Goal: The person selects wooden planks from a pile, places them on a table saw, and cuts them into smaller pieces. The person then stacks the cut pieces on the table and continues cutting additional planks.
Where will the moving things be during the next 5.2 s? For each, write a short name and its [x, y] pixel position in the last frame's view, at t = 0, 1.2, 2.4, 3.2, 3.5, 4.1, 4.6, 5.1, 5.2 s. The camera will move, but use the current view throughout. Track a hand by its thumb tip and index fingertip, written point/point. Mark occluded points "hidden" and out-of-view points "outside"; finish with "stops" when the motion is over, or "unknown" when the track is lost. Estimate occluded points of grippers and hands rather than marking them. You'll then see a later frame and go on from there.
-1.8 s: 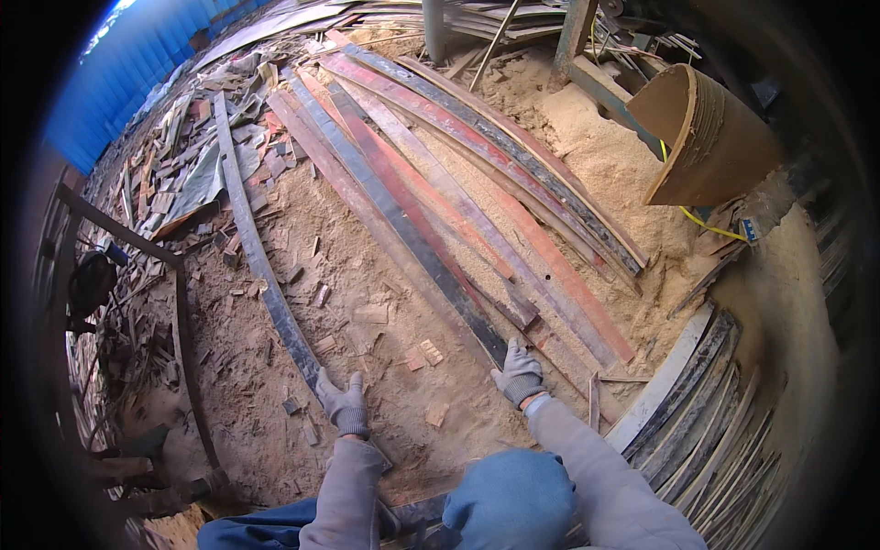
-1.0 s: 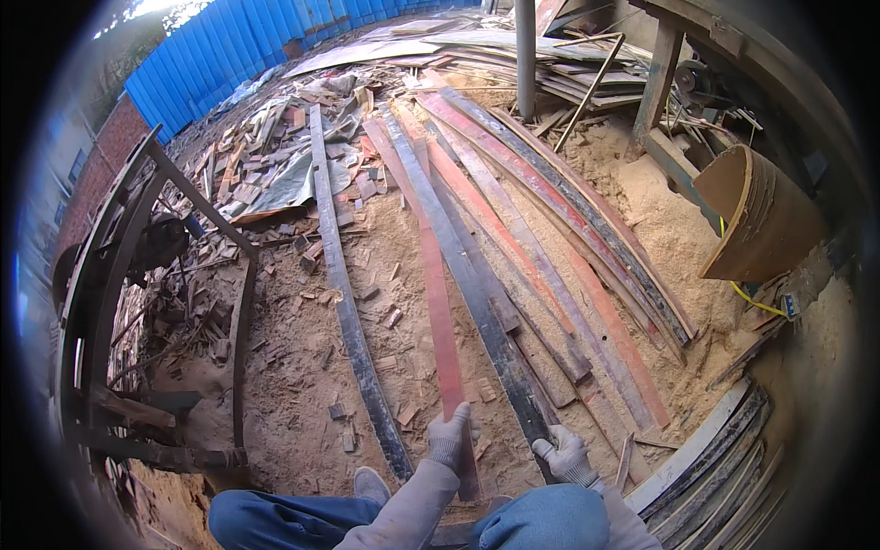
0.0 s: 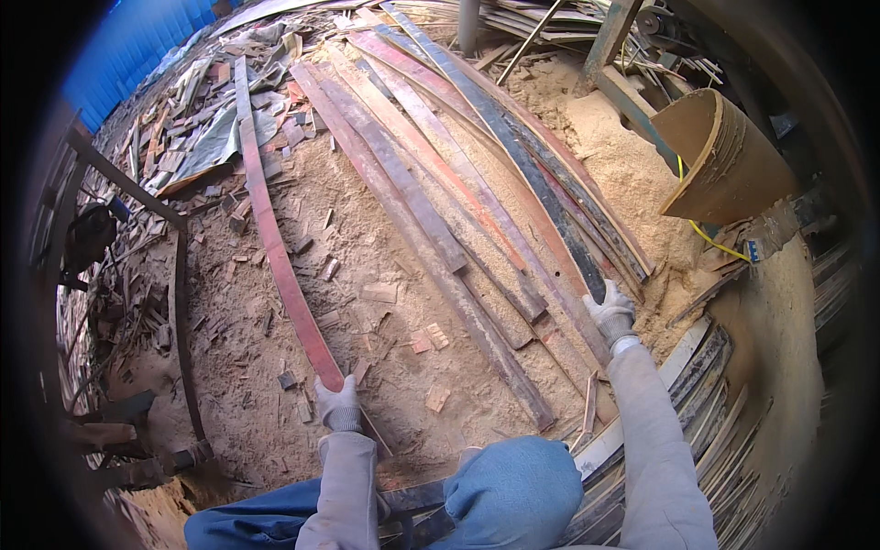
short red plank: [289, 289] [331, 316] [313, 345] [325, 344] [302, 348] [296, 357] [315, 353] stops
medium mauve plank: [393, 168] [320, 257] [337, 285] stops
long reddish-brown plank: [413, 236] [413, 236] [490, 141] [475, 143] [403, 160] [291, 229] stops
dark purple-brown plank: [467, 236] [467, 236] [467, 236] [467, 236] [467, 236] [467, 236] [392, 222] [496, 159] [502, 149]
left hand: [351, 377]/[321, 372] [366, 350]/[369, 343] [352, 381]/[336, 379] [363, 378]/[346, 375] [350, 380]/[334, 380] [340, 384]/[325, 382] [356, 386]/[341, 380] stops
right hand: [583, 301]/[603, 286] [410, 401]/[417, 365] [565, 329]/[587, 307] [537, 369]/[533, 364] [474, 380]/[487, 355] [506, 316]/[540, 284] [446, 376]/[452, 355] [521, 319]/[548, 292] [527, 310]/[557, 283]

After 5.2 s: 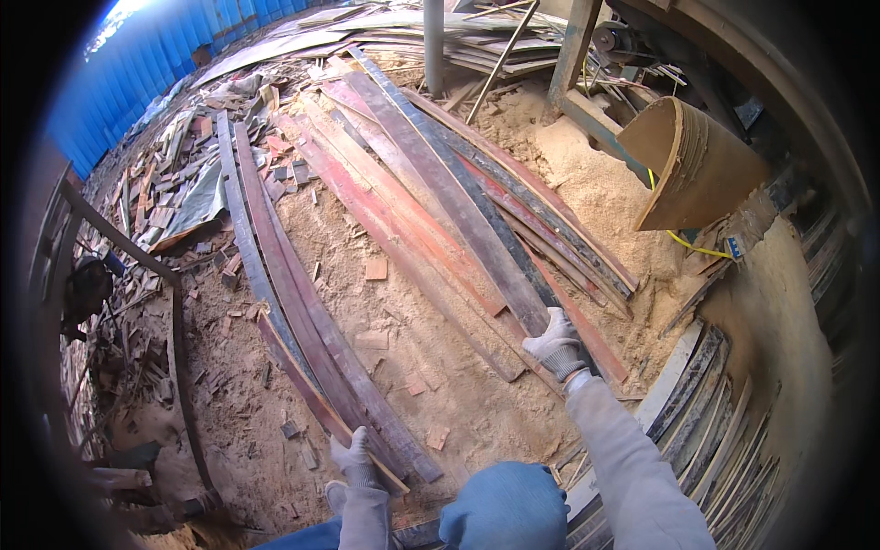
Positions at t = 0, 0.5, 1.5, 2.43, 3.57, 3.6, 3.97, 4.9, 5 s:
long black plank: [484, 206] [463, 178] [458, 166] [476, 188] stops
short red plank: [316, 401] [323, 396] [305, 413] [305, 416] [312, 415] [311, 413] [314, 416] [325, 424] [325, 413]
dark purple-brown plank: [457, 203] [400, 217] [400, 217] [400, 217] [400, 217] [400, 217] [400, 217] hidden hidden
orange-red plank: [424, 224] [424, 224] [424, 224] [415, 216] [410, 208] [410, 207] [428, 201] [448, 210] [448, 210]
left hand: [362, 429]/[347, 424] [371, 426]/[355, 420] [344, 434]/[337, 433] [347, 433]/[338, 433] [352, 435]/[343, 433] [352, 435]/[343, 434] [354, 434]/[339, 432] [353, 442]/[350, 439] [359, 442]/[357, 437]
right hand: [516, 343]/[543, 312] [557, 341]/[572, 318] [526, 300]/[544, 270] [524, 332]/[529, 301] [503, 358]/[516, 307] [503, 356]/[515, 306] [515, 329]/[536, 289] [362, 448]/[383, 430] [360, 443]/[375, 428]

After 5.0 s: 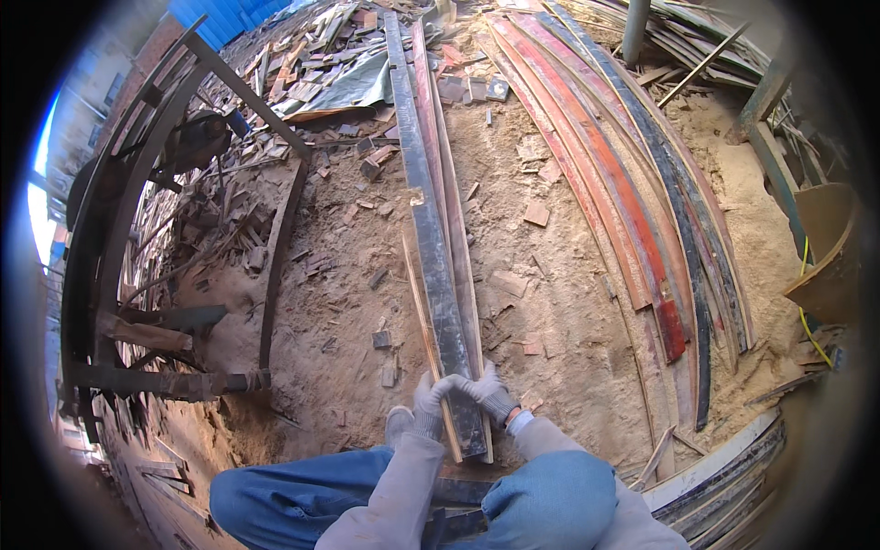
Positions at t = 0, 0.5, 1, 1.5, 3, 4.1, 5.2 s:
long blue-gray notched plank: [422, 197] [427, 200] [419, 208] [416, 222] hidden hidden hidden
short red plank: [426, 337] [417, 361] [417, 361] [392, 349] hidden hidden [73, 436]
medium mauve plank: [463, 268] [468, 274] [459, 275] [479, 279] hidden hidden hidden
long reddish-brown plank: [436, 172] [432, 142] [423, 172] [364, 303] hidden hidden hidden
left hand: [449, 378]/[447, 371] [431, 378]/[437, 369] [444, 381]/[436, 376] [428, 371]/[437, 351] unknown
right hand: [448, 379]/[467, 369] [469, 386]/[465, 375] [459, 384]/[457, 375] [446, 337]/[476, 327] unknown

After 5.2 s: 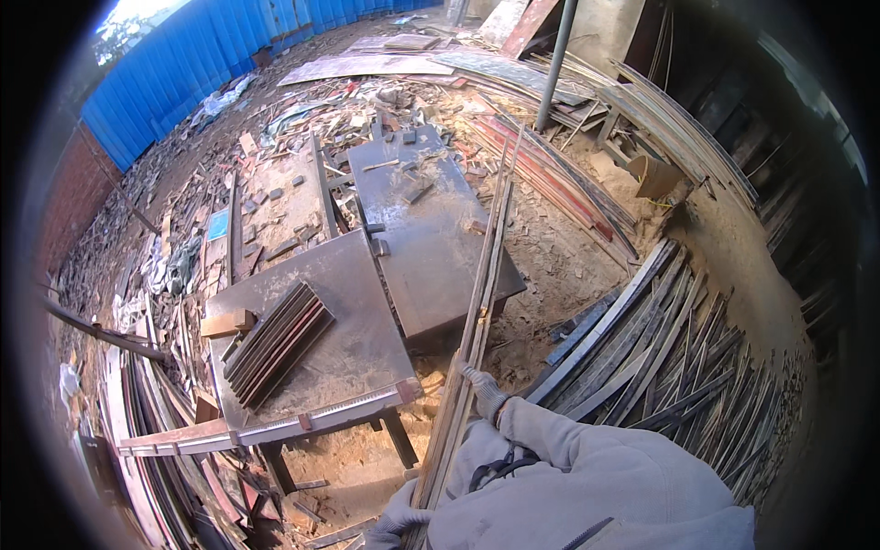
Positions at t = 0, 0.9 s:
long blue-gray notched plank: [484, 309] [374, 391]
short red plank: [440, 433] [318, 456]
medium mauve plank: [472, 371] [355, 433]
long reddish-brown plank: [477, 305] [367, 383]
left hand: [441, 516]/[426, 479] [287, 495]/[272, 478]
right hand: [456, 360]/[452, 372] [394, 336]/[387, 349]

